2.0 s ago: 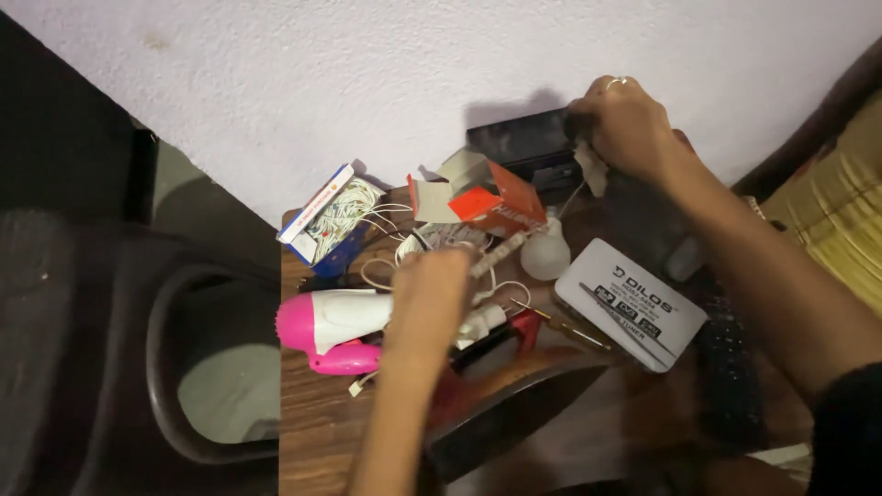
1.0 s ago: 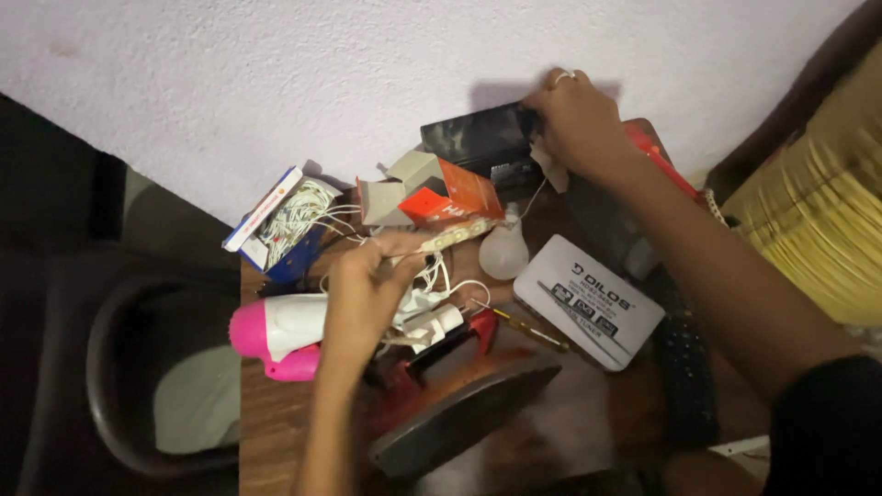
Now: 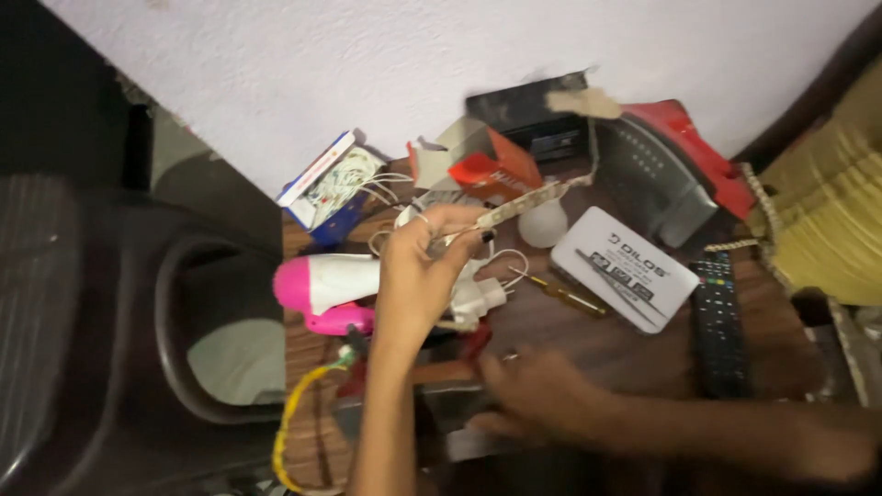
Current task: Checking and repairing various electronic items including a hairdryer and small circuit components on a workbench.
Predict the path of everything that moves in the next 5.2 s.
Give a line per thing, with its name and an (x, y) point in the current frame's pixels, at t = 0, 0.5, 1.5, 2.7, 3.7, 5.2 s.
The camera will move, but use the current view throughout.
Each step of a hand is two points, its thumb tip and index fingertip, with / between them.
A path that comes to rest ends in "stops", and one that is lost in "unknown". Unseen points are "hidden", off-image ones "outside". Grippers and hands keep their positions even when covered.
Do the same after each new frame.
small LED strip with wires: (521, 205) (530, 213) (545, 227) (536, 203) (645, 222) (566, 231)
beige tape piece: (584, 103) (584, 103) (596, 134) (610, 68) (776, 107) (631, 136)
translucent tape scrap: hidden hidden hidden hidden (581, 189) (661, 302)
left hand: (476, 237)/(483, 215) (483, 239)/(491, 218) (503, 251)/(509, 238) (481, 235)/(488, 215) (512, 248)/(513, 233) (528, 225)/(551, 204)
right hand: (486, 419)/(497, 359) (678, 51)/(675, 49) (584, 86)/(569, 76) (547, 249)/(529, 220) (630, 226)/(609, 216) (642, 216)/(612, 193)

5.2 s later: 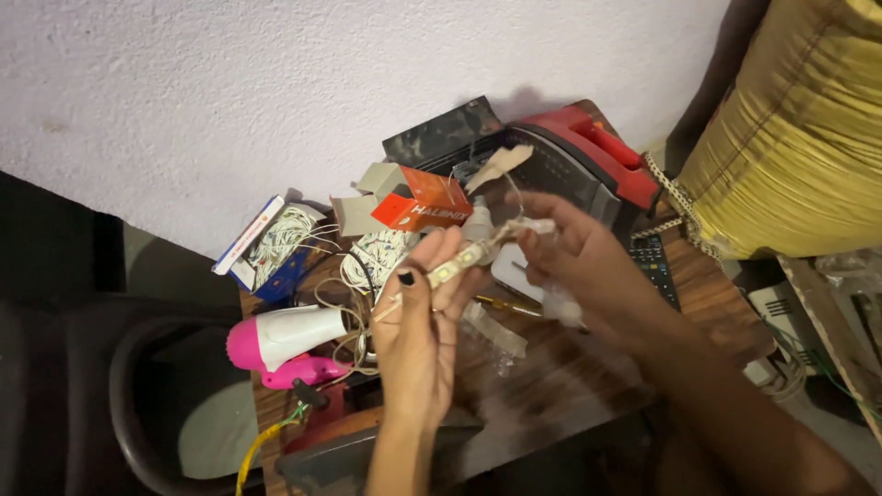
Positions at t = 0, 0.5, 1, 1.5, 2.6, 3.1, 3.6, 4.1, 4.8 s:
small LED strip with wires: (459, 263) (453, 304) (489, 284) (474, 370) (421, 340) (425, 298) (462, 310) (456, 384) (382, 299)
beige tape piece: (499, 165) (521, 197) (612, 207) (596, 210) (477, 226) (470, 239) (458, 272) (502, 210) (440, 313)
left hand: (416, 267)/(445, 239) (413, 288)/(427, 251) (485, 304)/(477, 274) (465, 306)/(479, 285) (403, 271)/(419, 270) (424, 275)/(425, 272) (462, 290)/(459, 258) (454, 291)/(448, 274) (368, 272)/(374, 262)
right hand: (521, 238)/(500, 218) (525, 245)/(510, 247) (506, 282)/(496, 276) (518, 219)/(521, 205) (489, 318)/(471, 274) (507, 260)/(496, 241) (505, 285)/(487, 279) (541, 229)/(538, 210) (480, 329)/(466, 324)

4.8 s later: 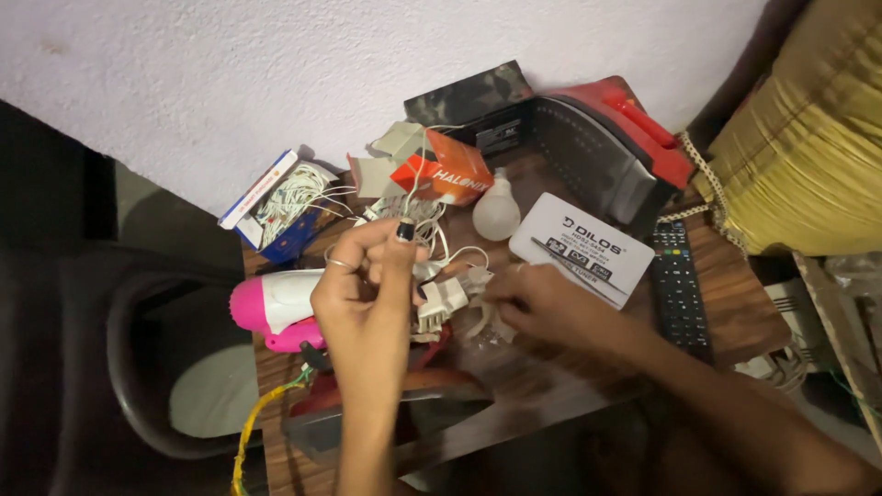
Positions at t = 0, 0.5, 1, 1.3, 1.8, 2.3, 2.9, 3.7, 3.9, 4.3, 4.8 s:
small LED strip with wires: (413, 269) (414, 288) (512, 278) (535, 271) (528, 301) (559, 256) (558, 259) (562, 253) (559, 245) (580, 292) (557, 287)
beige tape piece: (478, 285) (493, 306) stops
left hand: (401, 239)/(406, 229) (392, 236)/(404, 222) (500, 274)/(503, 252) (538, 286)/(531, 276) (532, 270)/(531, 234) (228, 245)/(248, 260) (372, 213)/(388, 206) (344, 224)/(351, 212) (483, 222)/(480, 198) (449, 239)/(442, 208) (499, 246)/(505, 230)
right hand: (500, 308)/(485, 302) (504, 321)/(475, 298) (525, 267)/(511, 238) (556, 238)/(536, 239) (547, 272)/(531, 261) (569, 263)/(568, 250) (562, 267)/(557, 252) (569, 253)/(567, 244) (569, 249)/(566, 241) (591, 217)/(592, 212) (568, 228)/(578, 219)

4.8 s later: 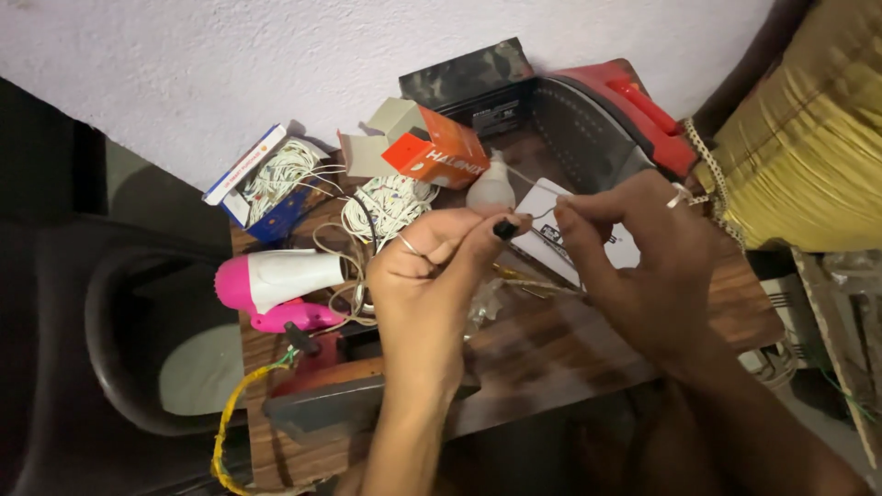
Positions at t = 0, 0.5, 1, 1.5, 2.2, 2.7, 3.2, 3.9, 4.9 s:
small LED strip with wires: (549, 276) (563, 257) (545, 280) (526, 248) (539, 256) (506, 238) (491, 224) (530, 228) (523, 254)
left hand: (490, 231)/(496, 215) (391, 218)/(387, 193) (530, 251)/(545, 229) (439, 228)/(449, 197) (422, 233)/(429, 200) (416, 248)/(390, 197) (416, 241)/(400, 217) (413, 240)/(431, 218) (410, 253)/(418, 228)
right hand: (563, 215)/(573, 205) (649, 153)/(648, 150) (654, 152)/(621, 120) (530, 283)/(517, 249) (543, 286)/(542, 233) (573, 266)/(582, 211) (578, 249)/(584, 234) (590, 245)/(606, 209) (592, 249)/(576, 251)

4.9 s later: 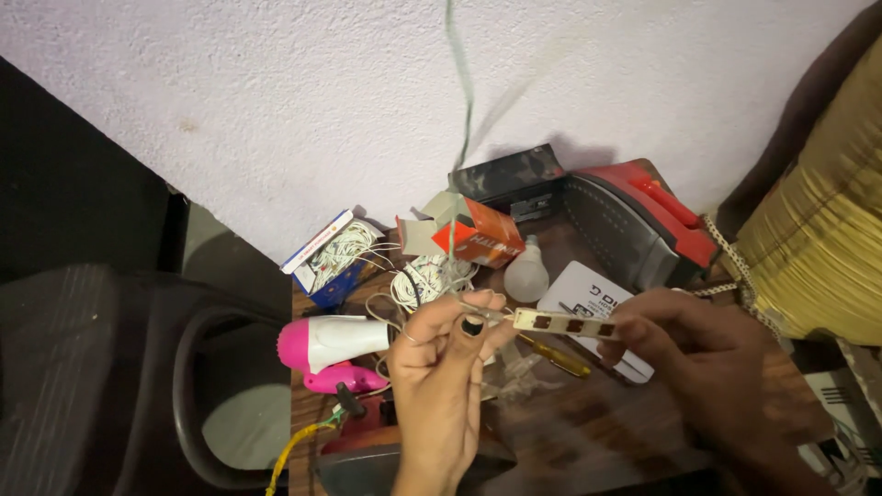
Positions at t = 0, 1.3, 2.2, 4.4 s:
small LED strip with wires: (565, 325) (557, 342) (598, 369) (528, 365)
left hand: (470, 320)/(476, 300) (540, 338)/(541, 305) (594, 371)/(605, 358) (522, 316)/(543, 292)
right hand: (627, 324)/(613, 325) (570, 367)/(568, 326) (656, 250)/(638, 251) outside

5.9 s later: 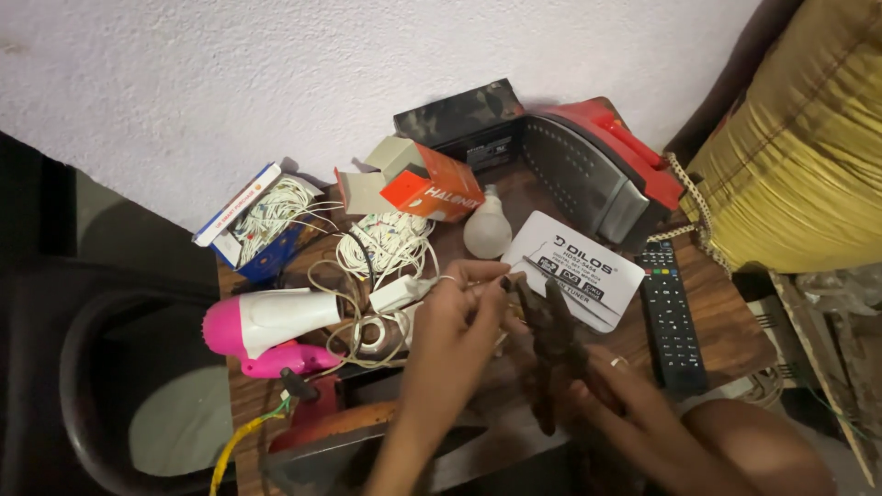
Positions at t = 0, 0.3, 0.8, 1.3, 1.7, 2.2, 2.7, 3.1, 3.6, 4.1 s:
small LED strip with wires: (499, 310) (505, 314) (514, 315) (505, 308) (504, 305) (499, 302) (497, 302) (507, 331) (494, 311) (501, 314)
dark metal pliers: (554, 344) (560, 338) (557, 334) (551, 332) (542, 328) (527, 326) (518, 333) (535, 324) (550, 246) (542, 239)
left hand: (504, 286)/(507, 277) (507, 297)/(514, 284) (520, 308)/(517, 288) (510, 297)/(508, 286) (508, 291)/(505, 285) (505, 288)/(502, 280) (501, 287)/(496, 280) (504, 290)/(501, 286) (485, 259)/(491, 268) (494, 252)/(489, 277)
right hand: (575, 394)/(556, 365) (576, 394)/(560, 378) (576, 382)/(568, 365) (571, 382)/(567, 367) (558, 378)/(547, 344) (528, 377)/(523, 349) (515, 381)/(512, 340) (529, 361)/(524, 371) (566, 277)/(583, 260) (556, 257)/(577, 243)

